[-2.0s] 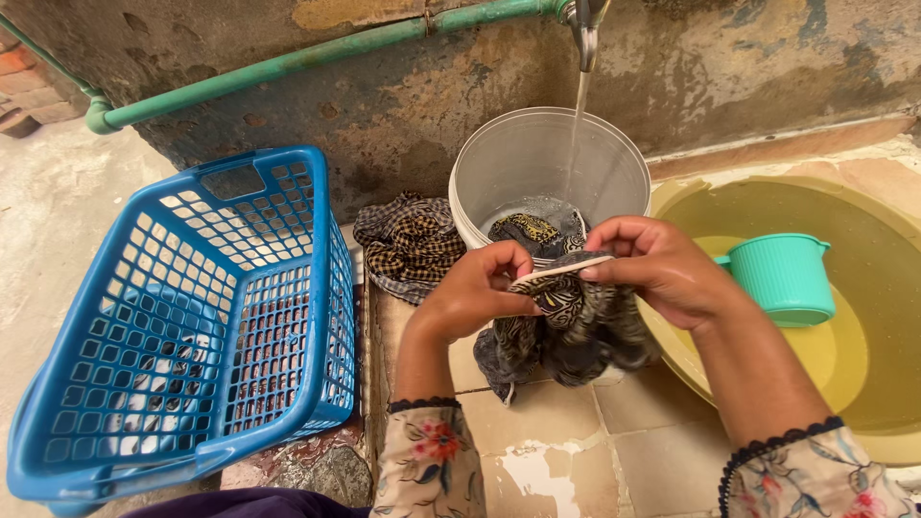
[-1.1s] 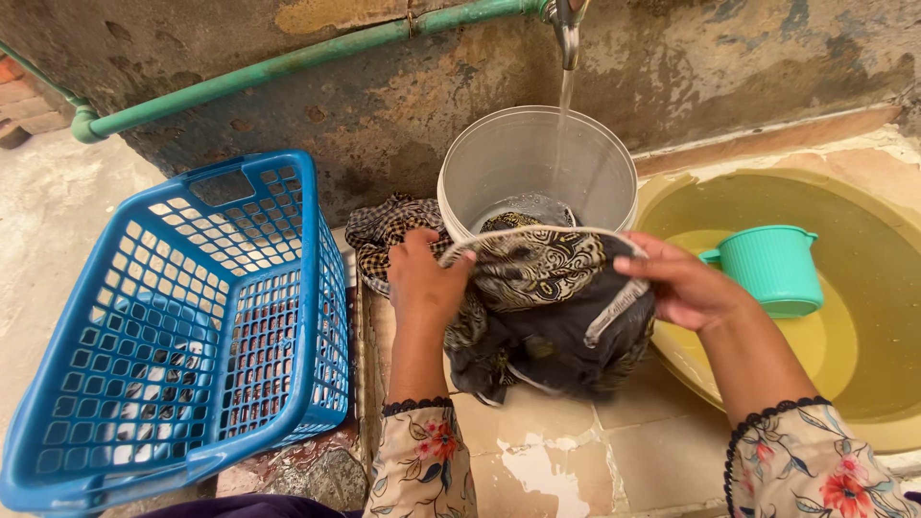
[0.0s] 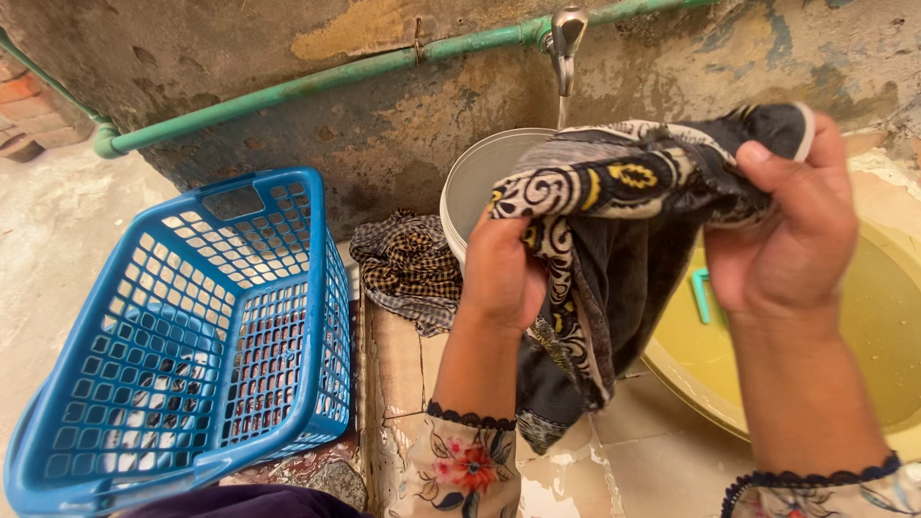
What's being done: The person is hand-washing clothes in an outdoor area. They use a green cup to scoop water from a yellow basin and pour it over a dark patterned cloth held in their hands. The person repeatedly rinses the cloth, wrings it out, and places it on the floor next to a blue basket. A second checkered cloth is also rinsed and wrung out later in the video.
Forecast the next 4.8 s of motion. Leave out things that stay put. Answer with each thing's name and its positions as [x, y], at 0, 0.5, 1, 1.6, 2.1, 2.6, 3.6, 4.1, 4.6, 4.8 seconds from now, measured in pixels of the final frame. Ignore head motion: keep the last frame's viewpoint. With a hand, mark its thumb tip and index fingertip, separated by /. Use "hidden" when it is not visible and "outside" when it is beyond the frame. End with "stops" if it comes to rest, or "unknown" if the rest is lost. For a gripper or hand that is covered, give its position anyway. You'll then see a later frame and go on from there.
dark patterned cloth: [612, 237] [537, 390] [534, 360] [530, 365] [531, 370] [532, 362] [589, 397] [574, 409] stops
green plastic cup: [702, 295] [702, 295] [702, 295] [711, 302] [760, 286] [764, 290] [688, 226] [637, 214] [616, 207] [608, 208]
left hand: [532, 203]/[548, 178] [584, 319]/[561, 320] [622, 319]/[588, 298] [618, 312]/[585, 291] [618, 313]/[583, 293] [620, 316]/[583, 292] [634, 341]/[607, 327] [593, 367]/[576, 341] [593, 362]/[575, 337] [584, 344]/[578, 327]
right hand: [753, 168]/[776, 143] [622, 309]/[617, 294] [666, 311]/[709, 310] [684, 358]/[732, 388] [749, 355]/[838, 363] [773, 349]/[843, 339] [664, 286]/[678, 256] [634, 270]/[655, 235] [625, 274]/[663, 206] [630, 275]/[668, 203]

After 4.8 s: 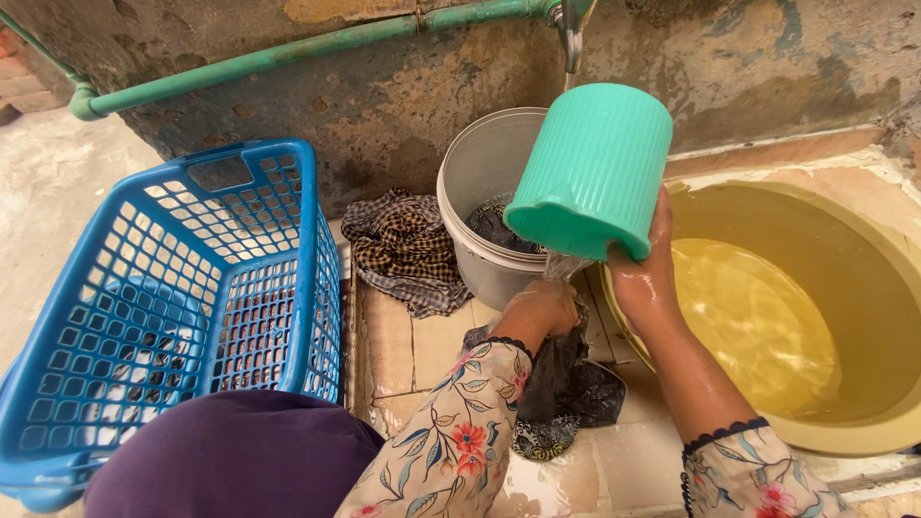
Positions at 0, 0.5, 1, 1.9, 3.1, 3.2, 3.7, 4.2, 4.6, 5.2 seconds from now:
dark patterned cloth: [564, 381] [627, 251] [583, 109] [558, 346] [588, 363] [591, 357] [577, 356] [646, 152] [662, 20] [570, 320]
green plastic cup: [593, 173] [738, 209] [765, 246] [722, 327] [623, 190] [618, 188] [608, 195] [766, 200] [726, 233] [675, 304]
left hand: [571, 316]/[567, 301] [705, 115]/[703, 111] outside [582, 330]/[569, 326] [596, 344]/[592, 328] [593, 340]/[587, 319] [593, 307]/[584, 302] outside outside [565, 287]/[548, 281]
right hand: [618, 248]/[657, 178] [729, 256]/[724, 244] [757, 288]/[754, 281] [703, 360]/[767, 347] [616, 256]/[635, 229] [617, 256]/[635, 229] [649, 230]/[700, 191] [738, 243]/[739, 228] [710, 273]/[709, 260] [676, 327]/[692, 333]

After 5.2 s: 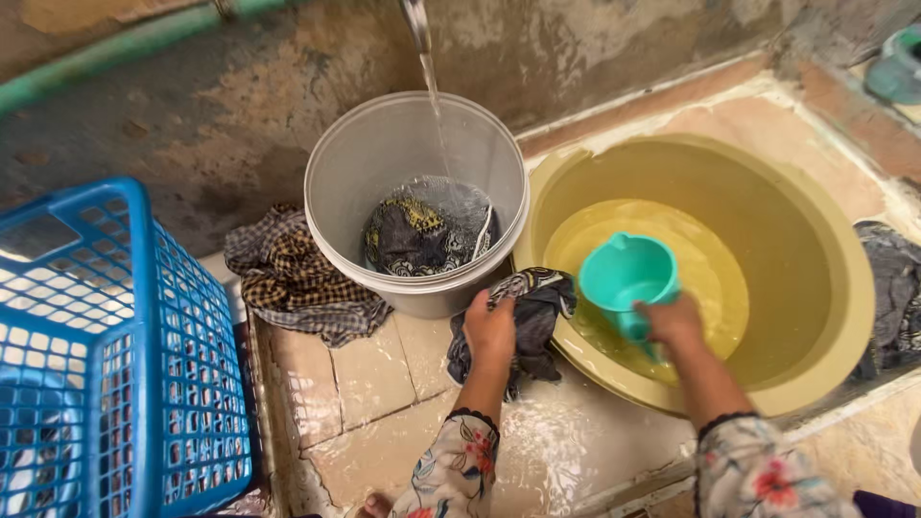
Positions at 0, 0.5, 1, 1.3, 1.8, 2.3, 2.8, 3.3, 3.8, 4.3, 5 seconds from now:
dark patterned cloth: [521, 328] [500, 386] [515, 378] [521, 377] [534, 376] [521, 374] [462, 310] [472, 382] [487, 397] [510, 404] [506, 401]
green plastic cup: [629, 279] [682, 280] [591, 299] [586, 279] hidden hidden [716, 277] [584, 289] [562, 380] hidden [628, 326]
left hand: [508, 293]/[489, 288] [441, 408]/[428, 415] [520, 367]/[509, 352] [571, 346]/[552, 334] [558, 344]/[535, 327] [548, 337]/[539, 327] [471, 191]/[479, 214] [534, 371]/[530, 374] [547, 340]/[539, 327] [525, 341]/[509, 323] [507, 277]/[505, 318]
right hand: [634, 305]/[651, 306] [746, 303]/[748, 272] [614, 322]/[624, 276] [638, 296]/[662, 237] [607, 282]/[640, 210] [648, 270]/[684, 216] [723, 311]/[748, 262] [613, 321]/[634, 284] [604, 278]/[667, 216] [565, 290]/[588, 236] [635, 290]/[680, 278]

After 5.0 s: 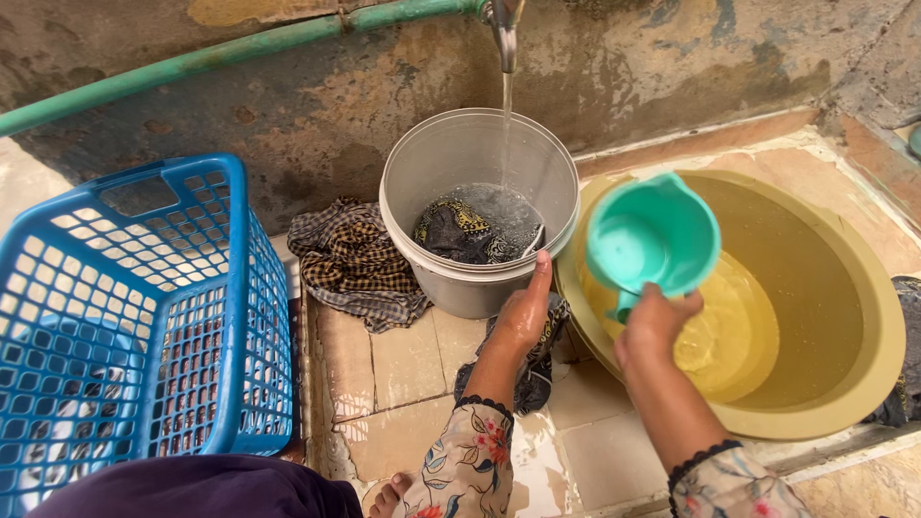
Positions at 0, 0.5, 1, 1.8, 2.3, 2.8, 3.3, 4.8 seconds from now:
dark patterned cloth: [525, 367] [495, 363] [500, 360] [513, 345] [551, 380] [559, 373] [520, 361] [639, 248]
green plastic cup: [653, 239] [722, 334] stops
yellow plastic basin: [730, 302] [706, 301] [706, 296] [738, 299] [790, 384] [770, 380] [766, 369] [766, 369]
grey plastic bucket: [479, 210] [479, 210] [479, 210] [479, 210] [479, 210] [479, 210] [480, 197] [792, 105]
left hand: [542, 252]/[531, 299] [594, 311]/[557, 331] [602, 336]/[574, 343] [671, 277]/[640, 282] [744, 422]/[695, 379] [617, 310]/[581, 320] [455, 235]/[460, 282] [664, 206]/[645, 203]
right hand: [653, 286]/[696, 281] [687, 366]/[728, 380] [613, 358]/[641, 350] [794, 390]/[742, 353] [842, 479]/[840, 479] [622, 323]/[621, 291] [523, 221]/[577, 218] [712, 179]/[760, 220]

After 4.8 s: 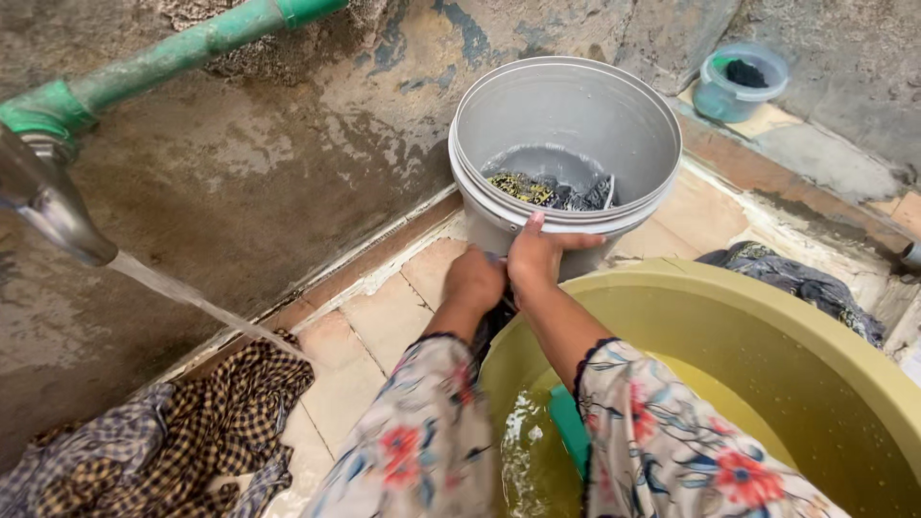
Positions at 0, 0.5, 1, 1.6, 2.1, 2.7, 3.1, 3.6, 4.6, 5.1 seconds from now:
dark patterned cloth: [492, 317] [465, 344] [374, 501] outside outside outside outside outside outside outside
green plastic cup: [568, 429] [568, 429] [568, 429] [568, 429] [568, 429] [568, 429] [568, 429] [400, 359] [411, 369] [432, 336]
yellow plastic basin: [698, 410] [698, 410] [646, 436] [480, 380] [415, 396] [453, 379] [445, 351] [445, 351] [444, 368] [408, 376]
grey plastic bucket: [564, 161] [493, 190] stops
chrome tap handle: [14, 165] [14, 165] [14, 165] [14, 165] [14, 165] [71, 142] [32, 122] [167, 124] stops
left hand: [499, 260]/[480, 258] [474, 265]/[453, 263] [245, 430]/[248, 448] outside [298, 512]/outside [295, 435]/[261, 468] [203, 377]/[175, 410] [95, 367]/[94, 362] [88, 467]/[80, 470] [318, 471]/[287, 487]
right hand: [536, 215]/[602, 242] [691, 192]/[685, 206] [424, 449]/[479, 403] [288, 497]/[302, 425] [321, 304]/[310, 297] [37, 184]/[135, 104] [10, 147]/[13, 76] [352, 365]/[362, 365] [308, 427]/[298, 387] [466, 365]/[496, 335]

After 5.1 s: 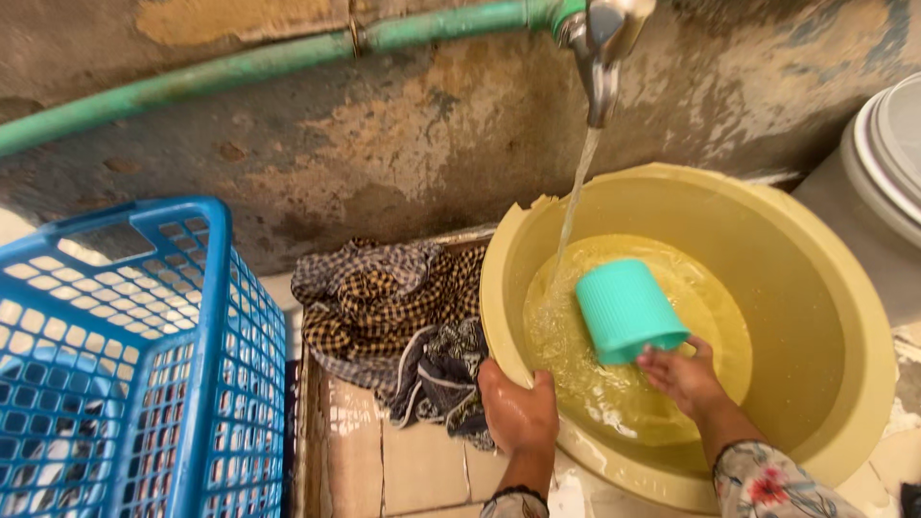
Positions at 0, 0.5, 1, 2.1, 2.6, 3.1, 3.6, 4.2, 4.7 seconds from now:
dark patterned cloth: [446, 377] [446, 380] [447, 373] [494, 392] [481, 397] [474, 370] [318, 370] hidden [519, 438]
green plastic cup: [630, 311] [578, 293] [674, 286] [440, 212] [348, 153] [605, 226] [557, 247] [534, 281] [622, 319]
yellow plastic basin: [688, 334] [675, 331] [663, 329] [748, 350] stops
left hand: [543, 368]/[507, 366] [539, 372]/[501, 371] [539, 369]/[501, 368] [476, 330]/[471, 317] [501, 317]/[489, 299] [444, 195]/[457, 211] unknown
right hand: [645, 352]/[680, 342] [590, 335]/[615, 316] [676, 327]/[690, 286] [497, 276]/[495, 231] [473, 235]/[479, 147] [600, 275]/[583, 276] [575, 283]/[561, 290] [552, 301]/[563, 313] [659, 333]/[664, 340]

